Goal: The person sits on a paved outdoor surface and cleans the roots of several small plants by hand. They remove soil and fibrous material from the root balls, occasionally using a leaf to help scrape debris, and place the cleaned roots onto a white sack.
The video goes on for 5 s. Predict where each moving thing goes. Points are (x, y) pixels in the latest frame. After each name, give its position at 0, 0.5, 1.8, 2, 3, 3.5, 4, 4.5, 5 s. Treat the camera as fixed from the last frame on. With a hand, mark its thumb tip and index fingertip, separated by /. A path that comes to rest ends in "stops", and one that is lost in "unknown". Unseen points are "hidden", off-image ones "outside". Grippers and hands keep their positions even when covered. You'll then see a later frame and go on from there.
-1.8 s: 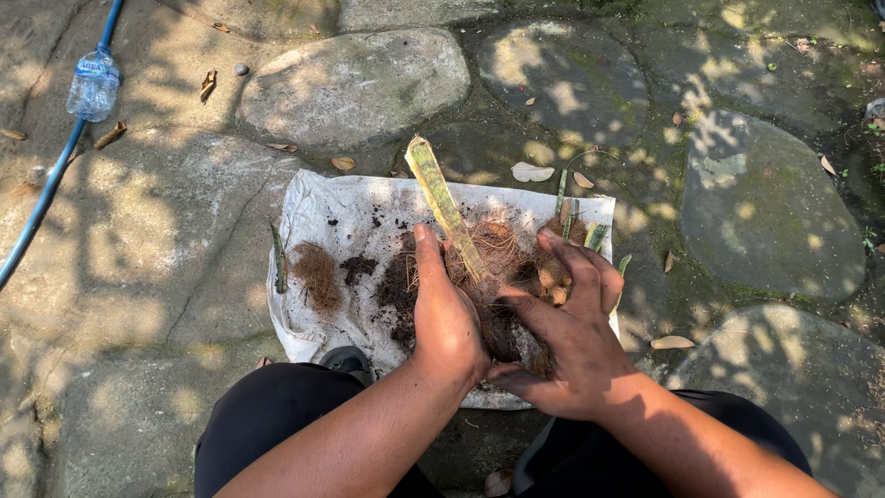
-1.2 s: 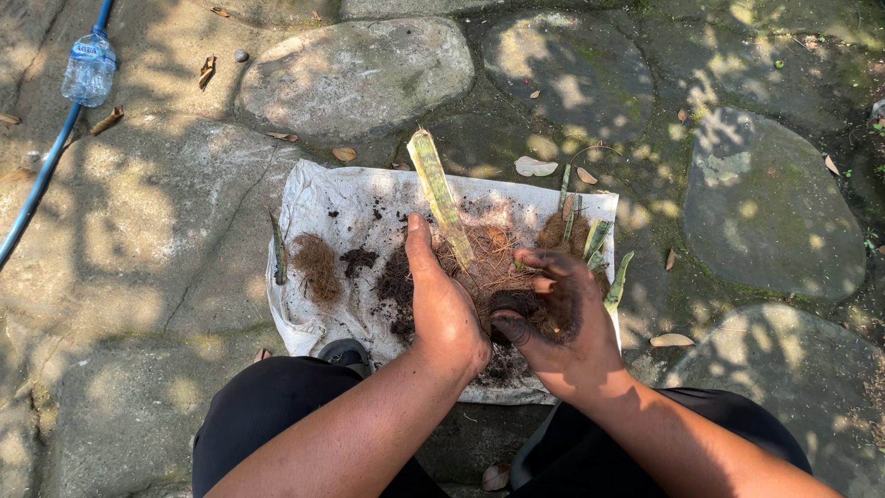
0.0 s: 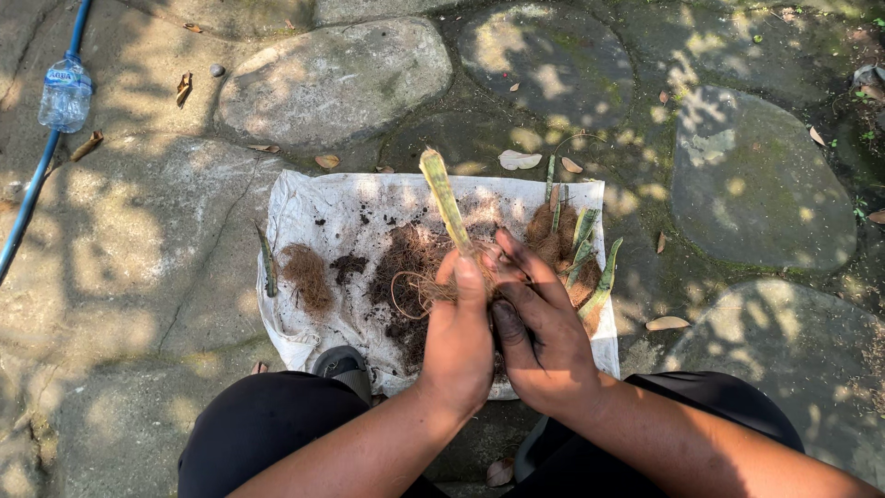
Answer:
snake plant cutting with coconut-fibre root ball: (473, 263) (454, 256) (494, 277) (472, 295) (446, 265) (455, 292) (450, 281) (480, 295) (449, 266)
left hand: (464, 265)/(512, 262) (490, 256)/(499, 272) (436, 243)/(491, 246) (447, 274)/(509, 281) (479, 235)/(479, 251) (503, 269)/(481, 274) (506, 273)/(484, 277) (531, 303)/(509, 295) (411, 207)/(415, 210)
right hand: (497, 307)/(487, 265) (560, 274)/(514, 236) (531, 272)/(484, 290) (494, 289)/(471, 283) (518, 297)/(505, 264) (472, 322)/(473, 316) (466, 363)/(462, 304) (469, 376)/(463, 323) (489, 330)/(489, 262)

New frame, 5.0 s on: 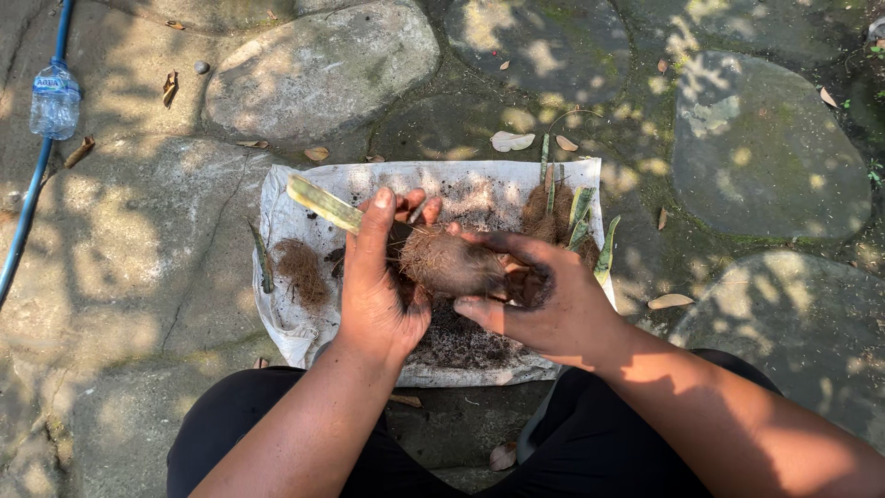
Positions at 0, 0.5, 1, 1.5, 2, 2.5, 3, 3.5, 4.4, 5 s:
snake plant cutting with coconut-fibre root ball: (426, 255) (421, 270) (420, 273) (468, 279) (475, 266) (471, 250) (487, 278) (479, 266) (478, 257) (469, 280)
left hand: (382, 196)/(390, 199) (437, 247)/(465, 256) (465, 272)/(462, 247) (459, 273)/(461, 207) (455, 294)/(448, 211) (398, 233)/(423, 206) (389, 245)/(436, 236) (393, 241)/(456, 233) (449, 243)/(457, 235) (421, 244)/(480, 245)
right hand: (468, 317)/(469, 248) (474, 301)/(454, 263) (444, 349)/(432, 242) (514, 243)/(481, 221) (494, 254)/(472, 277) (479, 236)/(472, 230) (443, 288)/(449, 270) (514, 239)/(465, 235) (496, 245)/(472, 227) (486, 280)/(471, 256)

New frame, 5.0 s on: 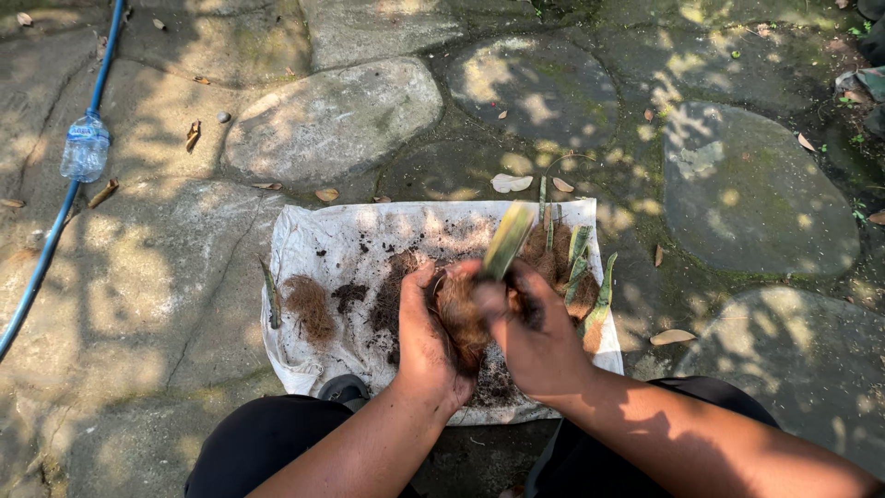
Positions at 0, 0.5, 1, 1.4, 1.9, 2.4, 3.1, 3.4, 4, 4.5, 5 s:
snake plant cutting with coconut-fibre root ball: (467, 297) (482, 319) (485, 312) (481, 311) (481, 307) (476, 312) (485, 310) (489, 302) (479, 323) (482, 303) (515, 315)
left hand: (422, 264)/(478, 265) (421, 274)/(480, 271) (425, 260)/(493, 261) (416, 258)/(486, 261) (418, 246)/(460, 273) (431, 248)/(481, 265) (444, 266)/(488, 279) (431, 266)/(489, 277) (420, 271)/(468, 269) (420, 260)/(475, 256) (446, 285)/(483, 289)
right hand: (482, 295)/(469, 274) (473, 285)/(464, 297) (495, 280)/(467, 272) (487, 287)/(470, 281) (492, 325)/(469, 277) (505, 320)/(471, 291) (488, 298)/(473, 287) (501, 263)/(483, 266) (474, 289)/(459, 294) (497, 267)/(488, 267) (472, 321)/(483, 318)

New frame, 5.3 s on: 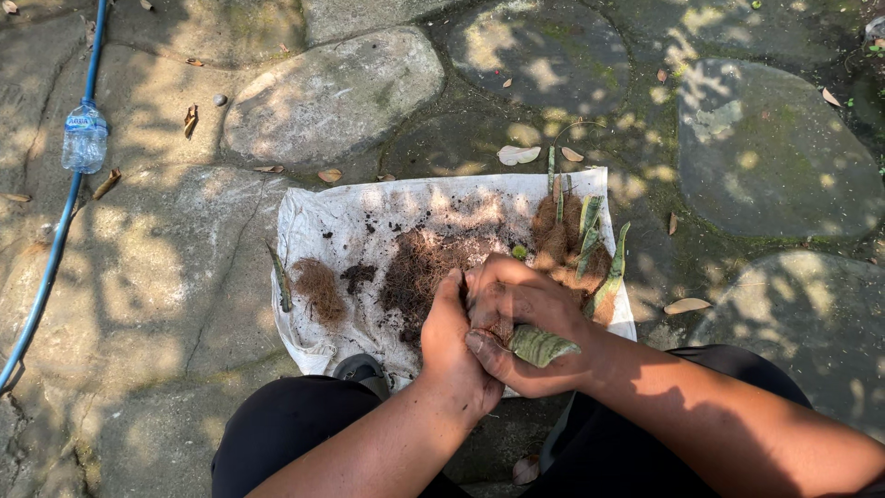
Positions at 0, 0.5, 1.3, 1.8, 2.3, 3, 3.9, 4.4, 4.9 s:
snake plant cutting with coconut-fibre root ball: (506, 336) (495, 282) (506, 288) (495, 307) (513, 298) (499, 296) (510, 298) (487, 287) (497, 291)
left hand: (450, 271)/(497, 274) (433, 252)/(485, 249) (412, 273)/(484, 261) (419, 282)/(498, 272) (424, 264)/(508, 267) (422, 257)/(493, 254) (401, 265)/(476, 255) (411, 262)/(478, 253) (415, 264)/(483, 260)
right hand: (479, 345)/(487, 331) (520, 256)/(487, 249) (507, 257)/(490, 267) (455, 312)/(458, 306) (482, 312)/(479, 294) (485, 297)/(481, 273) (472, 298)/(477, 283) (484, 281)/(471, 257) (478, 280)/(480, 267)

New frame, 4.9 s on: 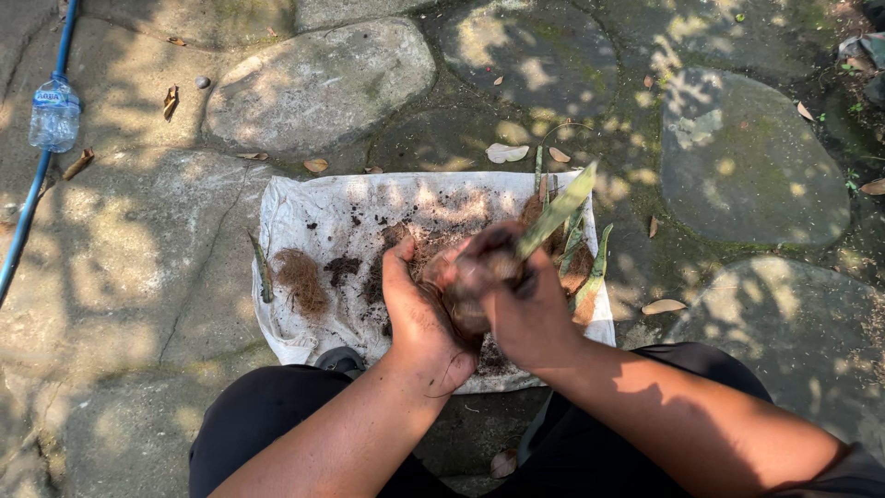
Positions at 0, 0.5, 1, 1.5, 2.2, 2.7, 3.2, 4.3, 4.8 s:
snake plant cutting with coconut-fibre root ball: (487, 281) (502, 294) (480, 264) (495, 283) (473, 275) (496, 265) (496, 281) (515, 318) (512, 268)
left hand: (404, 251)/(473, 250) (414, 250)/(487, 244) (375, 232)/(457, 208) (397, 256)/(473, 258) (416, 234)/(462, 246) (472, 231)/(507, 237) (480, 243)/(516, 244) (505, 293)/(548, 266) (477, 247)/(504, 244)
right hand: (469, 269)/(471, 255) (471, 288)/(472, 274) (497, 257)/(469, 230) (466, 278)/(463, 269) (481, 265)/(452, 251) (557, 223)/(485, 198) (531, 249)/(466, 242) (552, 288)/(505, 288) (564, 235)/(515, 192)

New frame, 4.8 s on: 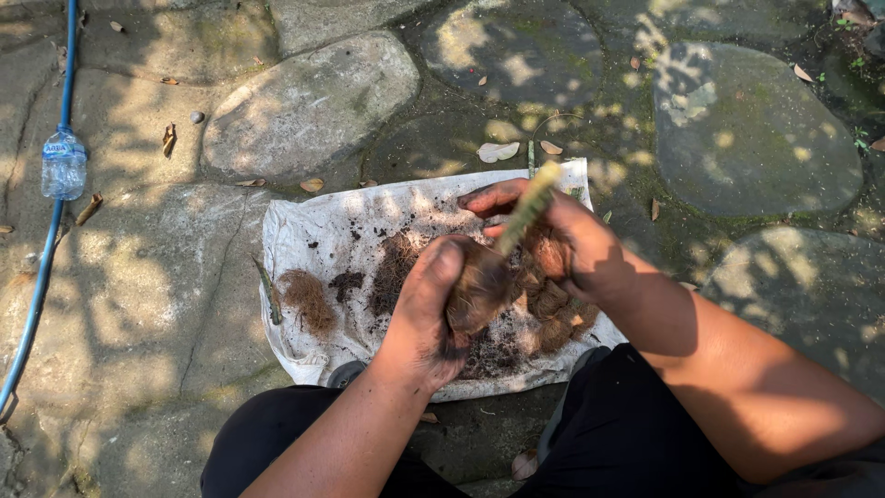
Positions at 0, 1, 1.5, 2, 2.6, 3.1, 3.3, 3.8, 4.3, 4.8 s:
snake plant cutting with coconut-fibre root ball: (488, 270) (483, 279) (472, 289) (472, 285) (485, 289) (479, 283) (482, 286) (478, 285) (456, 274) (481, 299)
left hand: (446, 254)/(481, 247) (392, 258)/(446, 250) (371, 247)/(439, 234) (379, 262)/(447, 252) (379, 259)/(463, 252) (391, 254)/(465, 239) (383, 253)/(453, 244) (390, 248)/(471, 243) (381, 251)/(432, 240) (383, 264)/(458, 252)
right hand: (529, 232)/(482, 195) (447, 280)/(443, 271) (451, 280)/(440, 258) (474, 257)/(464, 256) (458, 281)/(455, 276) (462, 280)/(454, 277) (452, 284)/(453, 273) (453, 276)/(444, 275) (466, 254)/(445, 248) (448, 296)/(452, 289)

